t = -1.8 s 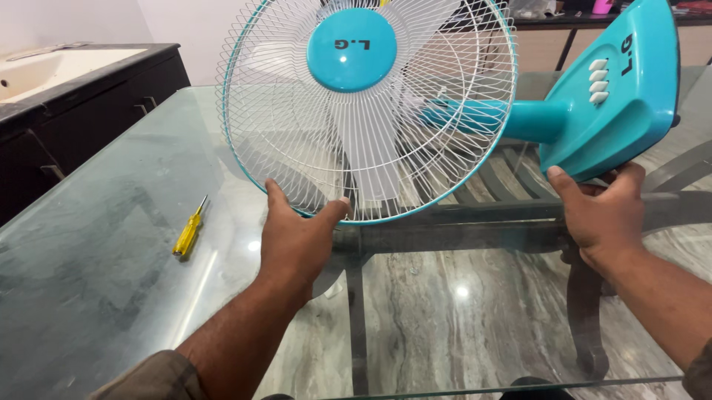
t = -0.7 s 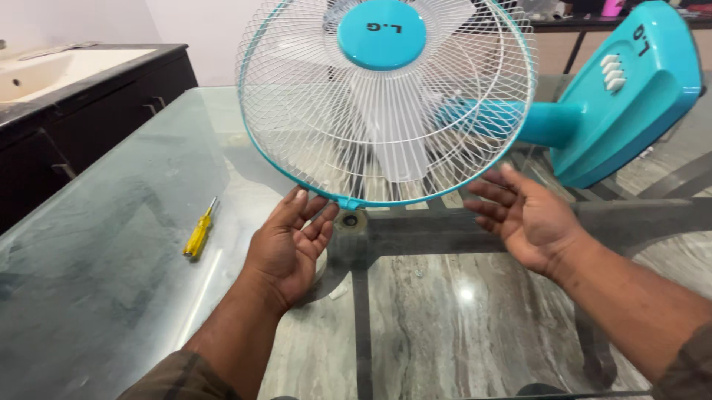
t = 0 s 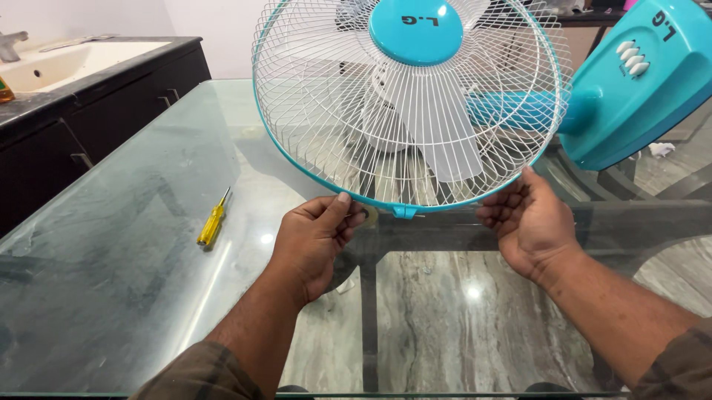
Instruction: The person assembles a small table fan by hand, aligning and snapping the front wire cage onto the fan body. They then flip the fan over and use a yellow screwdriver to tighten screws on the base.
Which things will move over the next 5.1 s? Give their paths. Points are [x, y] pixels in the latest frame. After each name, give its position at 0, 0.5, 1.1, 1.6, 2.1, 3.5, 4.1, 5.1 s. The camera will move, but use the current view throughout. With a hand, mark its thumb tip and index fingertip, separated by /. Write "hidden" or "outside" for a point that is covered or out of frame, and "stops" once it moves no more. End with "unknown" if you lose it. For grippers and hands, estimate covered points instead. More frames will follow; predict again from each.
teal and white table fan: [463, 103] [462, 104] [463, 101] [468, 101] [468, 102] [455, 93] [450, 92] [464, 91]
left hand: [344, 195]/[355, 203] [331, 189]/[334, 193] [308, 181]/[315, 193] [307, 182]/[315, 192] [311, 184]/[315, 166] [266, 104]/[287, 129] [305, 62]/[307, 93] [372, 71]/[317, 114]
right hand: [528, 167]/[499, 184] [524, 174]/[502, 183] [524, 176]/[505, 183] [538, 170]/[524, 182] [527, 166]/[502, 175] [578, 156]/[506, 151] [586, 152]/[516, 149] [561, 156]/[504, 165]

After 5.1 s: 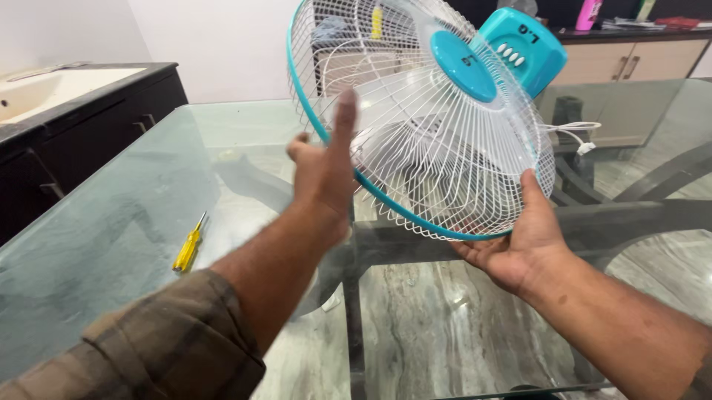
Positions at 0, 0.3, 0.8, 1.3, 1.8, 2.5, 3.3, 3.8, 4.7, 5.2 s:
teal and white table fan: [436, 117] [430, 118] [393, 103] [374, 104] [373, 95] [384, 96] [381, 104] [378, 108] [384, 123] [394, 117]
left hand: [350, 102]/[299, 142] [326, 47]/[323, 86] [317, 52]/[312, 100] [321, 83]/[289, 156] [274, 64]/[276, 132] [317, 70]/[259, 131] [461, 216]/[406, 142] [326, 93]/[271, 123] [371, 129]/[279, 150] [334, 147]/[280, 151]
right hand: [528, 172]/[478, 182] [524, 173]/[476, 190] [529, 102]/[481, 122] [524, 67]/[468, 82] [491, 62]/[463, 84] [546, 65]/[488, 83] [494, 74]/[460, 111] [511, 84]/[473, 108] [553, 132]/[492, 139] [504, 141]/[485, 152]

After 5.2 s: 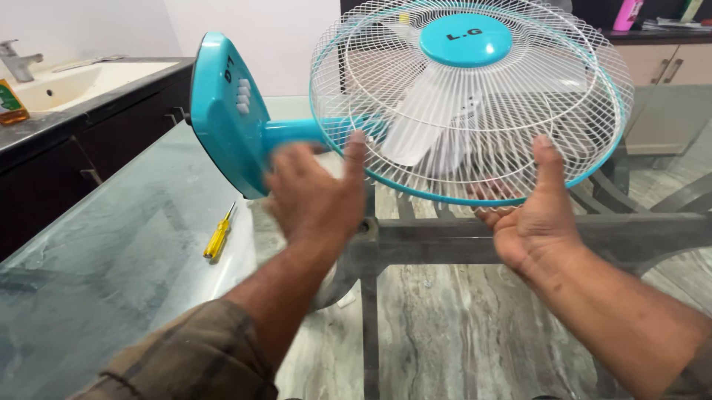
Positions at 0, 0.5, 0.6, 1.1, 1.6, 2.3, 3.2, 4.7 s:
teal and white table fan: [423, 111] [432, 120] [442, 118] [467, 118] [473, 118] [450, 124] [469, 126] [437, 126]
left hand: [363, 139]/[309, 142] [255, 120]/[237, 133] [272, 129]/[250, 142] [334, 150]/[310, 149] [348, 161]/[315, 156] [434, 213]/[350, 163] [360, 167]/[355, 110] [368, 166]/[351, 131]
right hand: [539, 136]/[515, 149] [565, 154]/[533, 150] [579, 159]/[545, 157] [606, 177]/[580, 181] [594, 182]/[586, 196] [526, 189]/[565, 165] [458, 195]/[477, 157] [493, 178]/[487, 151]

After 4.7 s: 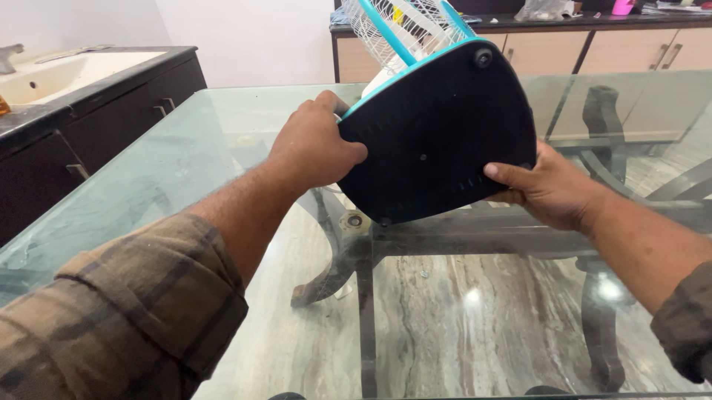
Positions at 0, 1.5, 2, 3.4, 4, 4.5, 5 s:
teal and white table fan: [428, 111] [434, 90] [434, 90] [430, 99] [420, 98] [422, 89] [422, 89]
yellow screwdriver: hidden hidden [347, 252] [560, 194] [529, 164] [548, 188] [480, 227]
left hand: [356, 155]/[338, 118] [253, 220]/[233, 184] [356, 254]/[360, 249] [369, 174]/[335, 137] [354, 163]/[338, 126] [351, 184]/[308, 146] [419, 240]/[410, 233]
right hand: [487, 166]/[482, 137] [457, 228]/[469, 224] [445, 239]/[459, 237] [547, 170]/[539, 162] [500, 156]/[535, 116] [515, 182]/[512, 183] [473, 231]/[476, 194]

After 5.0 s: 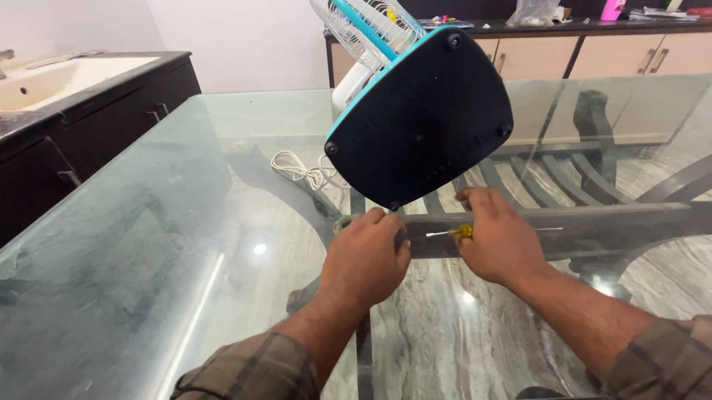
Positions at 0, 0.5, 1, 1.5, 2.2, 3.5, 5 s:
yellow screwdriver: [459, 231] [464, 224] [466, 200] [423, 231] [410, 247] [413, 242] [413, 241]
left hand: [406, 244]/[398, 238] [393, 245]/[383, 243] [397, 248]/[386, 245] [408, 263]/[403, 214] [400, 259]/[400, 230] [397, 255]/[402, 223] [402, 260]/[402, 224]
right hand: [460, 235]/[463, 199] [445, 221]/[462, 212] [477, 220]/[476, 199] [429, 235]/[430, 234] [420, 240]/[409, 256] [422, 231]/[412, 248] [419, 234]/[415, 253]

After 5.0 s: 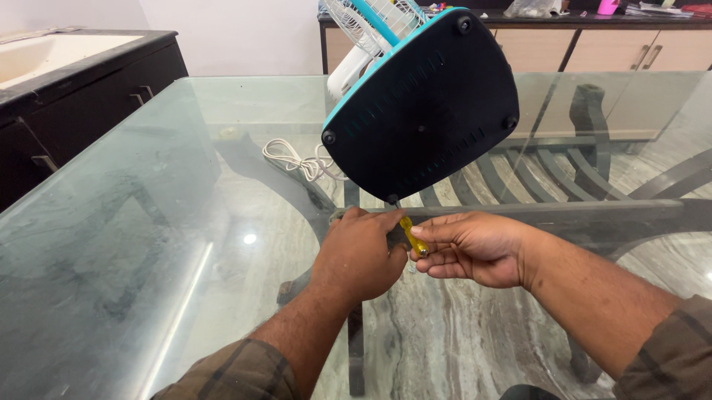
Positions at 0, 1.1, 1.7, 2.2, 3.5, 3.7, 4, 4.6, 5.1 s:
left hand: [400, 250]/[399, 213] [414, 262]/[401, 214] [439, 266]/[404, 217] [437, 262]/[404, 220] [430, 257]/[397, 216] [430, 255]/[396, 210] stops
right hand: [417, 224]/[412, 244] [402, 222]/[406, 240] [408, 222]/[410, 243] [409, 222]/[408, 242] [410, 220]/[412, 244] [408, 218]/[413, 243] [399, 224]/[410, 238] [409, 224]/[418, 241] [411, 213]/[401, 236]

